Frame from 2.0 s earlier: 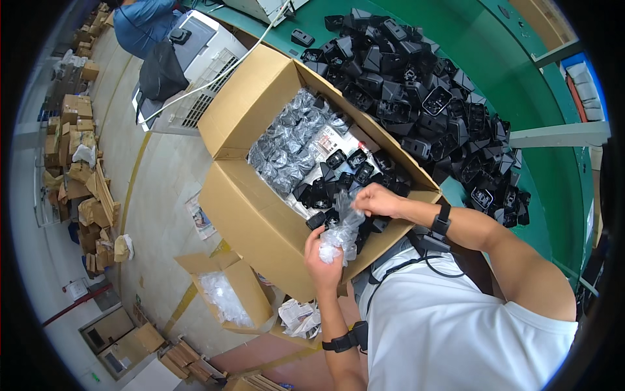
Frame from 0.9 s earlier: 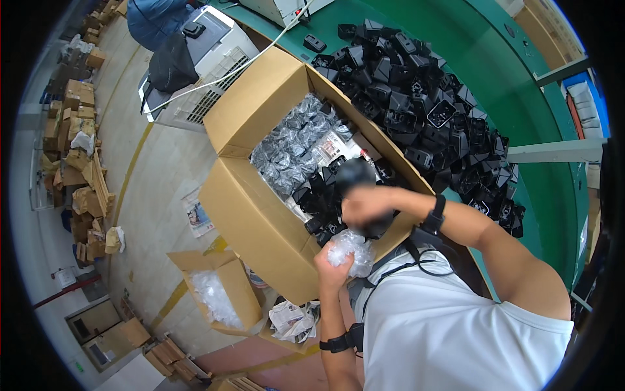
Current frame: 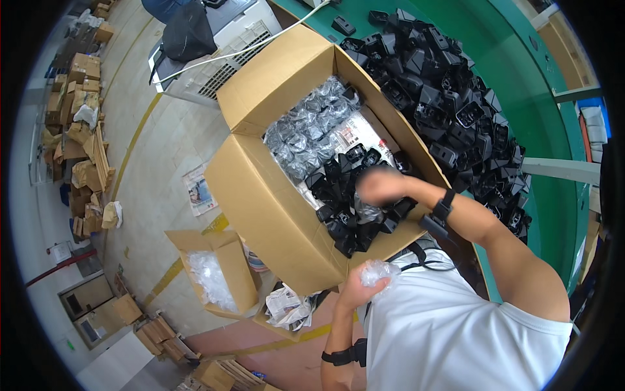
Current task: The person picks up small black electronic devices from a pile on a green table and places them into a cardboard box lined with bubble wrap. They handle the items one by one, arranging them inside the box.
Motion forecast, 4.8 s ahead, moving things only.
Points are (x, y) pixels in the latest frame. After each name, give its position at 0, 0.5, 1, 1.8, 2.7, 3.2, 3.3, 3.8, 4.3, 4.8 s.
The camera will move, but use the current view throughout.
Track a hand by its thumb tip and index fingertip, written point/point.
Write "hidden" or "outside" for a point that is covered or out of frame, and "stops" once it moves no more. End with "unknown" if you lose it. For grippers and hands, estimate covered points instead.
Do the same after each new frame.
crumpled bunch of clear plastic bags: (378, 274) (369, 259) (356, 267) (346, 255) (344, 270) (339, 238) (342, 239) (354, 270) (340, 250) (347, 239)
small clear plastic bag: hidden hidden (329, 149) (329, 186) hidden hidden hidden hidden hidden hidden
small clear plastic bag: hidden hidden hidden hidden (313, 159) (337, 231) hidden hidden hidden hidden
small clear plastic bag: hidden hidden hidden hidden hidden (289, 175) (289, 175) (297, 171) (322, 181) (358, 220)
left hand: (386, 283)/(385, 261) (371, 253)/(365, 237) (360, 266)/(353, 248) (352, 260)/(345, 245) (346, 274)/(339, 266) (352, 244)/(333, 240) (353, 246)/(339, 239) (352, 275)/(346, 263) (339, 254)/(333, 245) (338, 233)/(339, 226)
right hand: (365, 201)/(369, 203) (366, 245)/(363, 244) (336, 156)/(341, 149) (344, 188)/(344, 189) (323, 166)/(327, 160) (358, 240)/(362, 241) (365, 256)/(369, 253) (307, 182)/(313, 171) (339, 183)/(346, 187) (368, 230)/(377, 230)

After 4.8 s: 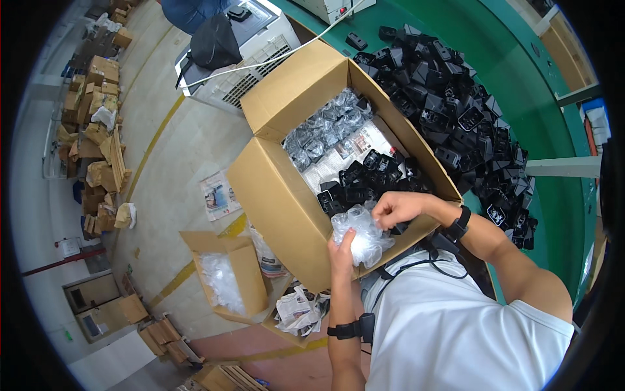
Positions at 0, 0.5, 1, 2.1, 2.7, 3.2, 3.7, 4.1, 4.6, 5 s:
crumpled bunch of clear plastic bags: (359, 237) (347, 241) (356, 233) (337, 207) (348, 224) (352, 223) (351, 219) (369, 233) (338, 285) (340, 270)
small clear plastic bag: hidden hidden hidden hidden hidden hidden hidden hidden (352, 126) (344, 140)
left hand: (351, 230)/(352, 224) (334, 241)/(333, 228) (351, 231)/(357, 210) (325, 198)/(342, 169) (326, 203)/(339, 189) (341, 206)/(348, 179) (337, 194)/(347, 188) (375, 214)/(368, 226) (338, 271)/(333, 282) (341, 256)/(339, 261)
right hand: (379, 227)/(387, 227) (389, 214)/(390, 219) (374, 239)/(379, 232) (338, 192)/(324, 182) (336, 208)/(329, 206) (346, 193)/(338, 189) (344, 191)/(340, 172) (344, 173)/(341, 182) (347, 132)/(352, 138) (346, 146)/(351, 150)

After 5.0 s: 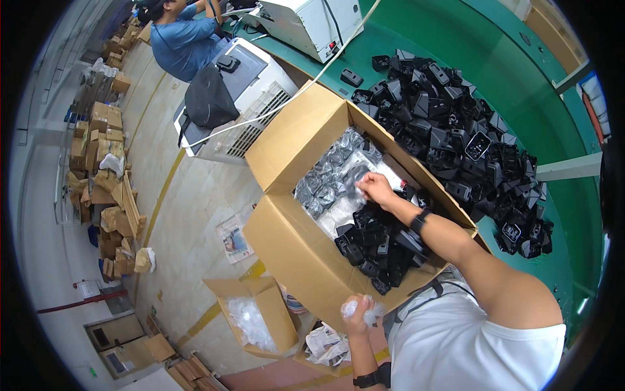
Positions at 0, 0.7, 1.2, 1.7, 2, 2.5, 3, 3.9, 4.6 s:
crumpled bunch of clear plastic bags: (363, 312) (378, 274) (375, 299) (377, 285) (373, 301) (376, 283) (361, 308) (356, 300) (358, 306)
left hand: (363, 299)/(361, 304) (382, 272)/(374, 263) (382, 297)/(377, 288) (381, 285)/(371, 273) (380, 300)/(372, 284) (380, 285)/(375, 277) (368, 309)/(362, 304) (358, 298)/(349, 294) (356, 311)/(342, 296)
right hand: (359, 185)/(364, 188) (379, 225)/(378, 228) (371, 162)/(370, 166) (353, 192)/(352, 190) (355, 181)/(358, 179) (380, 271)/(378, 273) (341, 196)/(345, 195) (355, 293)/(360, 292) (331, 206)/(334, 204)

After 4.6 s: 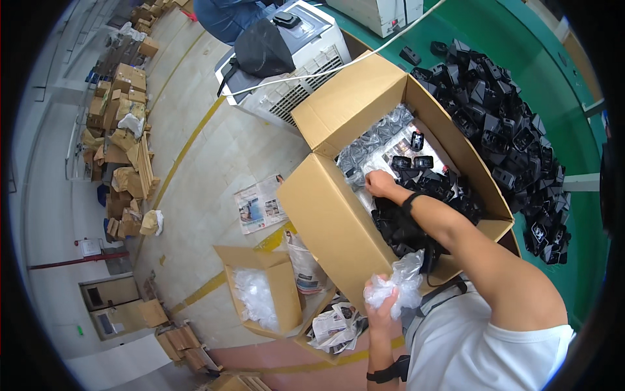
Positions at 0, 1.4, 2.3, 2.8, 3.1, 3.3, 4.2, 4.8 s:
crumpled bunch of clear plastic bags: (394, 287) (395, 292) (425, 270) (425, 290) (420, 287) (420, 275) (429, 262) (434, 246)
small clear plastic bag: hidden (348, 164) (396, 238) hidden hidden hidden hidden hidden
small clear plastic bag: hidden hidden (373, 146) (374, 141) (372, 143) (379, 162) (437, 176) (434, 226)
left hand: (393, 293)/(378, 276) (396, 301)/(389, 294) (425, 274)/(421, 264) (422, 297)/(417, 290) (418, 298)/(411, 288) (420, 279)/(389, 251) (429, 257)/(407, 237) (438, 251)/(429, 236)
right hand: (367, 185)/(369, 184) (353, 169)/(355, 180) (419, 262)/(428, 260) (373, 140)/(376, 152) (374, 143)/(377, 155) (377, 174)/(385, 185) (445, 194)/(447, 202) (445, 237)/(447, 244)

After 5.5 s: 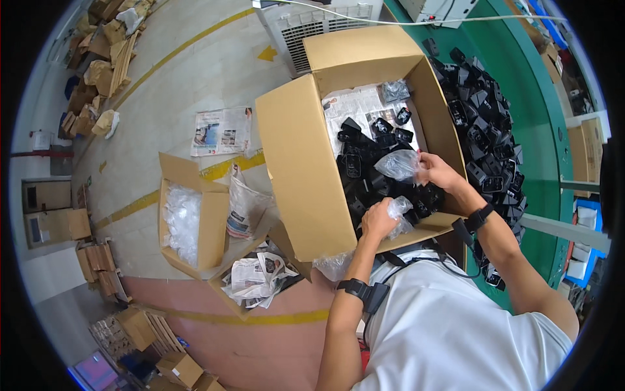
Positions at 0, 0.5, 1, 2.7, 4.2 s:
crumpled bunch of clear plastic bags: (398, 213) (399, 207) (369, 203) (376, 210) (369, 169)
small clear plastic bag: (398, 164) (391, 161) (382, 158) hidden hidden
loose clear plastic bag: (333, 266) (326, 272) (377, 164) hidden hidden
left hand: (397, 216)/(392, 201) (399, 218)/(392, 202) (354, 199)/(367, 185) (378, 204)/(377, 184) (354, 153)/(371, 135)
right hand: (413, 177)/(409, 167) (350, 264)/(348, 255) (392, 177)/(389, 174) (402, 163)/(403, 166) (376, 141)/(376, 138)

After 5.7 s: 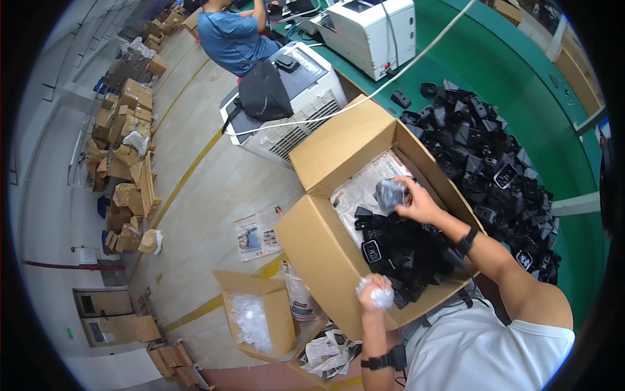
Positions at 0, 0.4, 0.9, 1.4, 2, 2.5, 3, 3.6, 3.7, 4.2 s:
crumpled bunch of clear plastic bags: (378, 294) (399, 274) (387, 305) (377, 314) (407, 287) (389, 281) (394, 267) (389, 264) (389, 257) (388, 249)
small clear plastic bag: (390, 195) (406, 243) (402, 274) (396, 284) (399, 254) (410, 255) (405, 245) (403, 249) (403, 245) (394, 233)
small black plastic device housing: (392, 195) (410, 242) hidden hidden hidden hidden hidden hidden hidden hidden
left hand: (368, 283)/(377, 287) (404, 257)/(405, 257) (385, 293)/(393, 282) (370, 307)/(382, 290) (406, 269)/(405, 256) (378, 263)/(393, 250) (391, 255)/(388, 239) (389, 247)/(387, 241) (390, 240)/(388, 242) (381, 236)/(386, 232)
right hand: (398, 208)/(397, 181) (414, 262)/(408, 225) (423, 246)/(415, 243) (408, 278)/(402, 277) (412, 254)/(414, 251) (418, 259)/(415, 262) (406, 267)/(413, 261) (407, 282)/(408, 271) (407, 279)/(406, 268) (404, 266)/(406, 261)

